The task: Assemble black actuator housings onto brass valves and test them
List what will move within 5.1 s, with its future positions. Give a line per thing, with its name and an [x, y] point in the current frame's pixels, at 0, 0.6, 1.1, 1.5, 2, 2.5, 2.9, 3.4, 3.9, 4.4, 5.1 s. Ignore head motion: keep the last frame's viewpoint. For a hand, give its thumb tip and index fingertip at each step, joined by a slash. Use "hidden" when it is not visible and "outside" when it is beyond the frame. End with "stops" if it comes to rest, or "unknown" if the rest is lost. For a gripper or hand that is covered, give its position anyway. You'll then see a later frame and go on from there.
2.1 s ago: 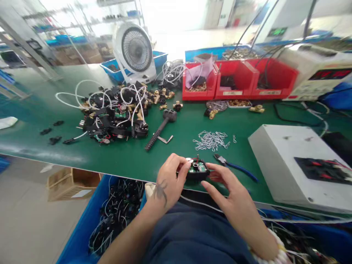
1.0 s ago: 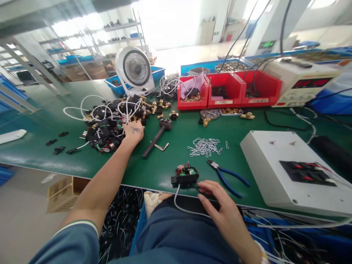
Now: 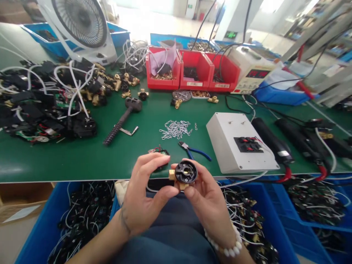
black actuator housing with cable: [159, 155] [159, 155] [159, 155] [164, 157] [160, 154] [166, 171] [178, 182] [179, 184] [161, 159] [170, 164] [181, 163]
brass valve with black collar: [183, 177] [175, 186] [176, 183] [183, 187] [174, 188] [177, 199] [174, 197] [170, 194] [166, 192] [171, 188] [181, 194]
left hand: [176, 189]/[170, 159] [171, 178]/[170, 179] [146, 153]/[149, 148] [169, 161]/[162, 149] [144, 144]/[160, 144] [175, 188]/[153, 146] [189, 205]/[165, 154] [185, 201]/[171, 155] [151, 164]/[157, 140] [167, 174]/[171, 146] [191, 199]/[177, 156]
right hand: [184, 187]/[185, 162] [168, 200]/[169, 175] [179, 194]/[181, 168] [182, 199]/[186, 174] [178, 206]/[181, 172] [191, 187]/[178, 176] [186, 190]/[175, 181] [186, 191]/[174, 182] [173, 200]/[171, 172] [173, 195]/[171, 169] [217, 163]/[189, 147]

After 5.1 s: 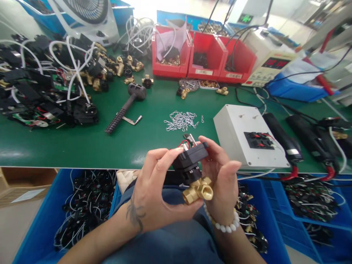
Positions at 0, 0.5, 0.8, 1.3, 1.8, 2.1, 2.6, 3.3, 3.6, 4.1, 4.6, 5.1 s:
black actuator housing with cable: [190, 155] [182, 151] [169, 142] [170, 144] [171, 144] [170, 144] [173, 144] [174, 145] stops
brass valve with black collar: [197, 190] [191, 176] [175, 158] [175, 160] [175, 160] [175, 160] [179, 160] stops
small metal retaining clip: hidden hidden hidden hidden hidden [190, 122] [186, 137] [176, 148] [175, 150] [178, 148] [177, 151] [177, 152]
blue-handled cutting pliers: [197, 145] [197, 145] [197, 145] [197, 145] [197, 145] [197, 145] [197, 145] [198, 146] [198, 147] [198, 148] [297, 128] [274, 125]
left hand: [198, 194]/[188, 148] [193, 181]/[182, 149] [174, 162]/[164, 139] [175, 164]/[165, 139] [175, 165]/[165, 138] [175, 165]/[165, 139] [180, 165]/[170, 136] [183, 166]/[176, 135] [183, 165]/[176, 136] [182, 165]/[174, 135] stops
right hand: [233, 158]/[199, 139] [210, 137]/[186, 140] [200, 126]/[202, 124] [200, 129]/[197, 128] [195, 128]/[192, 126] [195, 126]/[189, 123] [190, 131]/[189, 134] [184, 144]/[179, 149] [183, 144]/[175, 150] [194, 152]/[200, 139] [256, 131]/[246, 114] [233, 138]/[229, 125]

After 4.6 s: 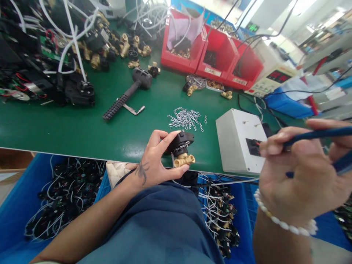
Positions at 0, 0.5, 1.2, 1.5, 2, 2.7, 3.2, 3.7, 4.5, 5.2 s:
black actuator housing with cable: [181, 142] [182, 142] [181, 142] [182, 142] [181, 143] [177, 140] [174, 143] [170, 140] stops
brass valve with black collar: [184, 160] [183, 160] [183, 160] [184, 160] [183, 161] [181, 158] [178, 161] [173, 158] stops
small metal retaining clip: [182, 150] [182, 150] [181, 150] [182, 149] [182, 150] [178, 147] [177, 149] [171, 148] stops
blue-handled cutting pliers: [327, 143] [297, 136] outside [344, 130] [343, 151] [214, 139] [205, 143] [191, 149] stops
black rubber mallet: [139, 83] [139, 83] [139, 83] [139, 83] [139, 83] [139, 83] [139, 83] [139, 83] [216, 33] [348, 95]
left hand: [184, 164]/[182, 132] [183, 163]/[181, 132] [183, 164]/[181, 133] [184, 164]/[181, 133] [183, 165]/[182, 133] [181, 161]/[176, 130] [179, 163]/[176, 131] [175, 162]/[170, 130] stops
right hand: [275, 140]/[269, 121] [247, 144]/[244, 130] [264, 138]/[268, 127] [261, 137]/[265, 129] [258, 140]/[261, 130] [203, 148]/[209, 142] [182, 143]/[180, 148] [138, 96]/[135, 86] [200, 87]/[187, 103] [264, 149]/[249, 158]

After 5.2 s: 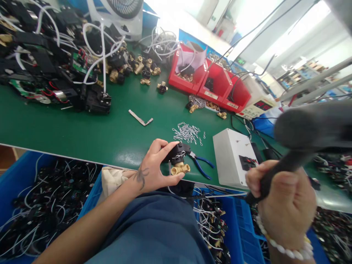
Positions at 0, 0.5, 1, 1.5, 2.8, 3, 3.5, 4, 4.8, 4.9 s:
black rubber mallet: [308, 136] [209, 146] [221, 145] hidden [220, 151] [225, 146] [212, 153] [285, 135] [204, 135] [191, 135]
left hand: [180, 171]/[180, 143] [180, 173]/[180, 144] [180, 173]/[179, 144] [180, 174]/[180, 145] [180, 173]/[181, 146] [180, 173]/[181, 146] [180, 173]/[180, 145] [181, 173]/[182, 145] [183, 173]/[184, 147] [183, 174]/[184, 151]
right hand: [257, 168]/[244, 174] [234, 169]/[237, 181] [229, 171]/[234, 184] unknown

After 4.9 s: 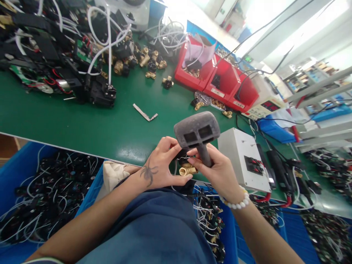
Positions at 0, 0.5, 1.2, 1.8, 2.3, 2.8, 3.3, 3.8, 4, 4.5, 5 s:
black actuator housing with cable: [182, 155] [182, 157] [184, 150] [188, 151] [185, 151] [190, 151] [187, 151] [190, 152] [187, 153] [189, 161] [189, 151]
black rubber mallet: [197, 133] [196, 133] [207, 154] [297, 147] [205, 156] [206, 157] [207, 159] [246, 153] [207, 158] [203, 146] [289, 141]
left hand: [187, 172]/[189, 148] [189, 173]/[189, 150] [188, 169]/[180, 157] [189, 172]/[181, 160] [190, 172]/[182, 160] [190, 172]/[183, 162] [190, 172]/[183, 162] [190, 172]/[183, 163] [190, 172]/[183, 163] [192, 173]/[188, 159] [191, 171]/[184, 160]
right hand: [189, 158]/[187, 156] [188, 157]/[189, 160] [229, 173]/[234, 189] [259, 166]/[250, 189] [229, 174]/[241, 193] unknown

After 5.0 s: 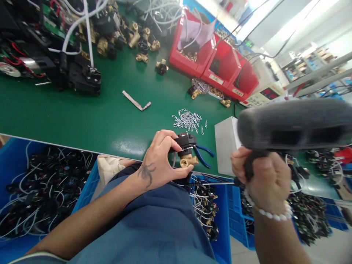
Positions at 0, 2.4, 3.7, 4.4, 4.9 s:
black rubber mallet: [294, 128] [203, 150] [248, 140] [257, 137] [199, 147]
right hand: [247, 157]/[227, 158] [217, 163]/[227, 176] [221, 158]/[227, 175] [229, 156]/[233, 174] [211, 159]/[223, 175]

